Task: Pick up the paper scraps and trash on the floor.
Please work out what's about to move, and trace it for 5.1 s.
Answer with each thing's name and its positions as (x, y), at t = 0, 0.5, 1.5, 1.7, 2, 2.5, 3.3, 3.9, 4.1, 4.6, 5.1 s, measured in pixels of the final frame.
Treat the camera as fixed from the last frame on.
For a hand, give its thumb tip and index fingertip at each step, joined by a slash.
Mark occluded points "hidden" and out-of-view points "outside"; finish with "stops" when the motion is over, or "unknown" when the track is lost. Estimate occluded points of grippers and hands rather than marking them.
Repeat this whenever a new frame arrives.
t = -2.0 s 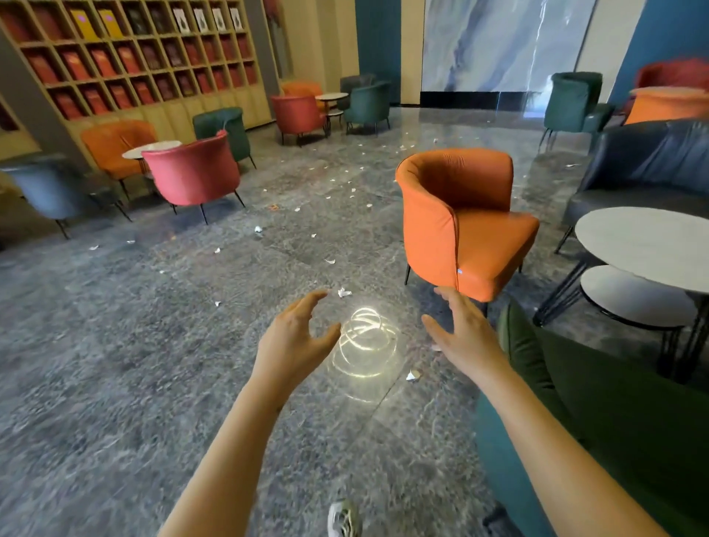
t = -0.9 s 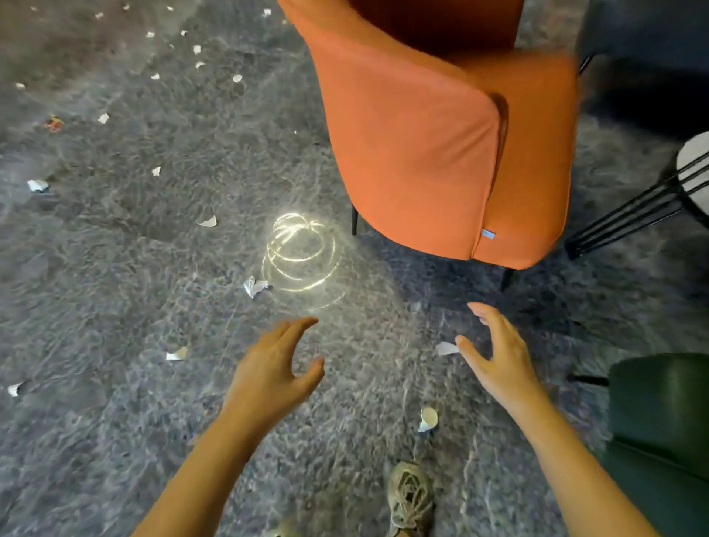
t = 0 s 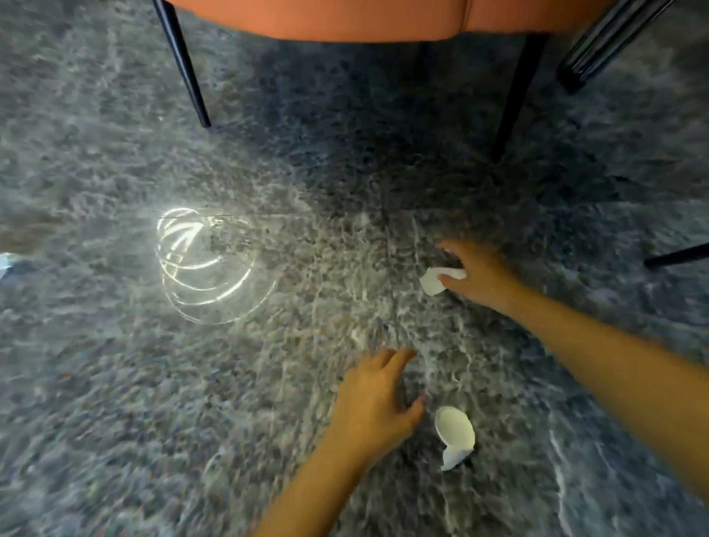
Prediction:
flat pointed white paper scrap: (439, 279) (437, 284) (373, 315) (346, 319) (314, 321) outside outside outside hidden hidden hidden
torn paper cup bottom: (454, 434) (454, 435) (356, 336) (333, 331) (299, 317) outside outside outside outside outside outside
crumpled white tissue: (6, 264) (6, 264) (6, 264) (6, 264) (6, 264) (6, 264) outside outside outside outside outside
left hand: (428, 392)/(415, 341) (472, 433)/(453, 380) (350, 315)/(357, 313) (325, 302)/(347, 300) (318, 310)/(326, 301) outside outside outside outside outside outside
right hand: (436, 276)/(438, 243) (440, 284)/(439, 263) (380, 305)/(382, 291) (359, 308)/(361, 299) (316, 304)/(318, 293) (49, 249)/(47, 234) outside outside outside outside outside

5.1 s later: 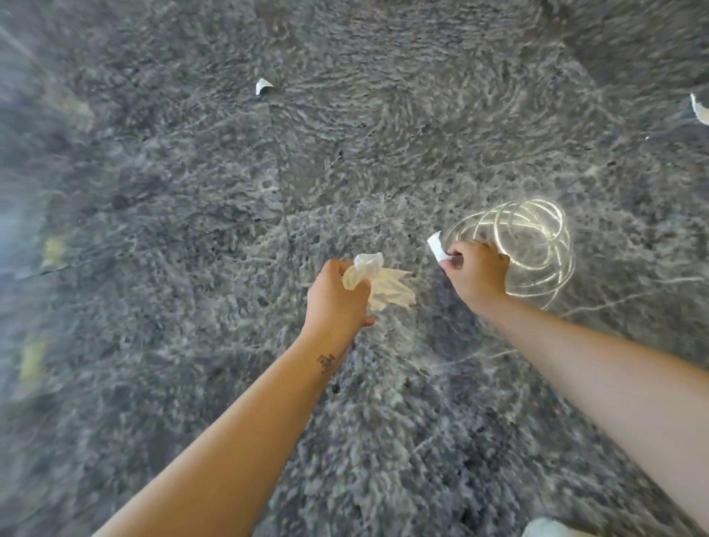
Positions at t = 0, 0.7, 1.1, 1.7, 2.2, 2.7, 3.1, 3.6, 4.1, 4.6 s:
crumpled white tissue: (368, 266) (378, 246) (380, 238) (191, 146) (188, 83) outside (163, 3) (210, 82) (205, 71) (203, 74)
bent white paper strip: (439, 247) (403, 279) hidden hidden hidden hidden hidden hidden hidden hidden
left hand: (360, 277)/(360, 271) (381, 265)/(388, 269) (375, 250)/(382, 252) (149, 167)/(168, 181) (153, 86)/(163, 105) outside outside (196, 65)/(201, 72) (191, 50)/(197, 63) (193, 60)/(194, 61)
right hand: (446, 255)/(448, 255) (395, 288)/(384, 273) (398, 331)/(382, 270) (390, 199)/(359, 137) (332, 96)/(310, 70) outside outside (261, 88)/(267, 82) (266, 96)/(266, 85) (270, 95)/(273, 83)

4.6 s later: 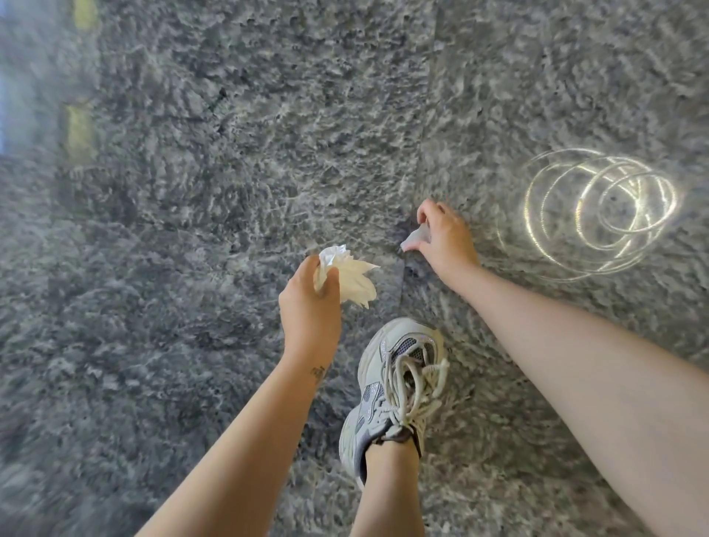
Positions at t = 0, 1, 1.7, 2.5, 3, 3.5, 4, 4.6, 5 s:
crumpled white tissue: (333, 256) hidden outside outside hidden hidden outside outside outside

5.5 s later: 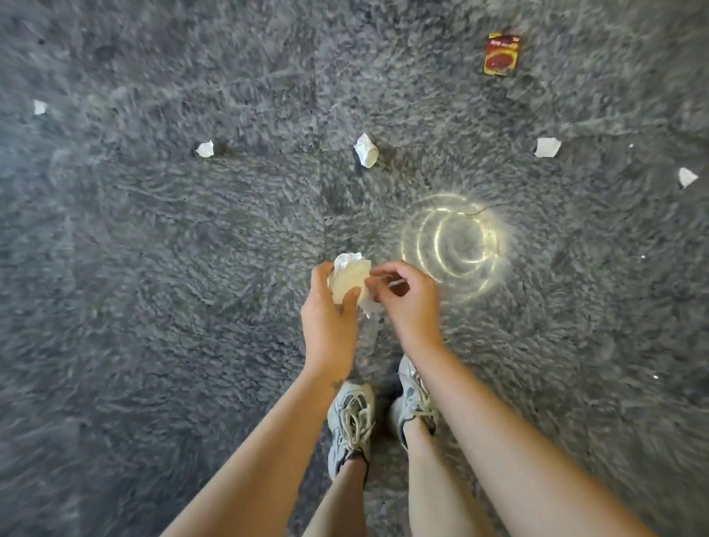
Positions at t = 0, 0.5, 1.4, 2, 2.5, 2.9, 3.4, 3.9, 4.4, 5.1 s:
crumpled white tissue: (348, 260) (296, 160) (281, 111) (202, 28) (91, 121) (101, 145) outside outside outside outside
crushed white paper cup: (366, 151) (366, 151) (324, 106) (235, 58) (120, 144) (123, 167) outside outside outside outside
small folded white paper scrap: (205, 148) (205, 148) (205, 148) (205, 148) (205, 148) (208, 149) (64, 72) (25, 105) (33, 113) outside
tiny white paper scrap: (40, 107) (40, 107) (40, 107) (40, 107) (40, 107) (40, 107) (40, 107) (46, 105) (52, 116) outside
left hand: (353, 284)/(338, 264) (296, 178)/(285, 170) (277, 122)/(273, 120) (207, 45)/(199, 41) (93, 135)/(91, 133) (102, 158)/(100, 152) outside outside outside outside
right hand: (366, 278)/(369, 274) (375, 158)/(385, 151) (320, 114)/(329, 106) (229, 72)/(234, 57) (177, 119)/(187, 115) (210, 151)/(219, 141) (67, 71)/(73, 71) (29, 107)/(27, 90) (40, 108)/(37, 108) outside

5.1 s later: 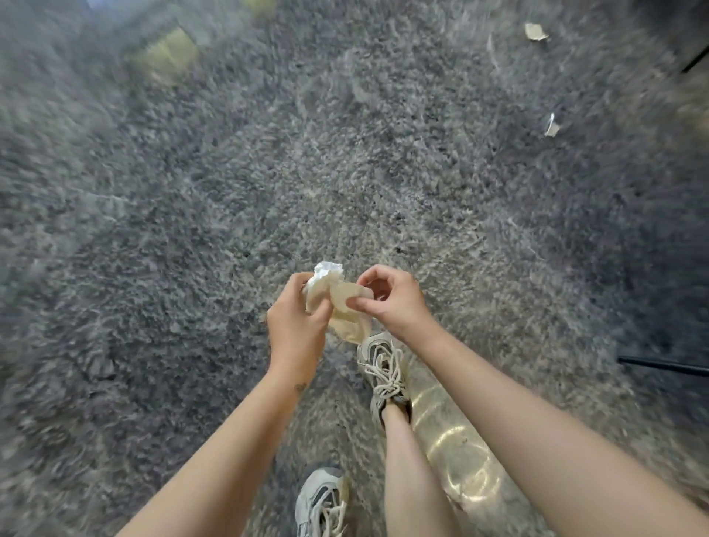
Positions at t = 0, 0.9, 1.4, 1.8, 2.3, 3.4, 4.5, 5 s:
crumpled white tissue: (327, 271) (625, 41) outside outside (534, 39) (513, 18) outside outside
crushed white paper cup: (349, 324) (628, 107) outside outside (532, 58) (518, 37) (517, 3) outside
small folded white paper scrap: (354, 296) (636, 76) outside (616, 36) (552, 120) (536, 29) hidden hidden
tiny white paper scrap: (359, 296) (615, 102) outside (608, 54) hidden hidden hidden hidden
curled white paper scrap: (552, 126) (552, 126) (552, 126) (552, 126) (551, 123) (537, 27) outside outside
beige and white paper scrap: (535, 32) (535, 32) (535, 32) (535, 32) (535, 32) (530, 35) (527, 4) outside
left hand: (325, 300)/(324, 284) (622, 68)/(619, 48) outside outside (531, 47)/(528, 39) (512, 31)/(511, 20) outside outside
right hand: (344, 303)/(353, 290) (606, 83)/(626, 72) outside (607, 39)/(615, 42) (547, 122)/(554, 122) (538, 27)/(543, 32) (535, 2)/outside outside

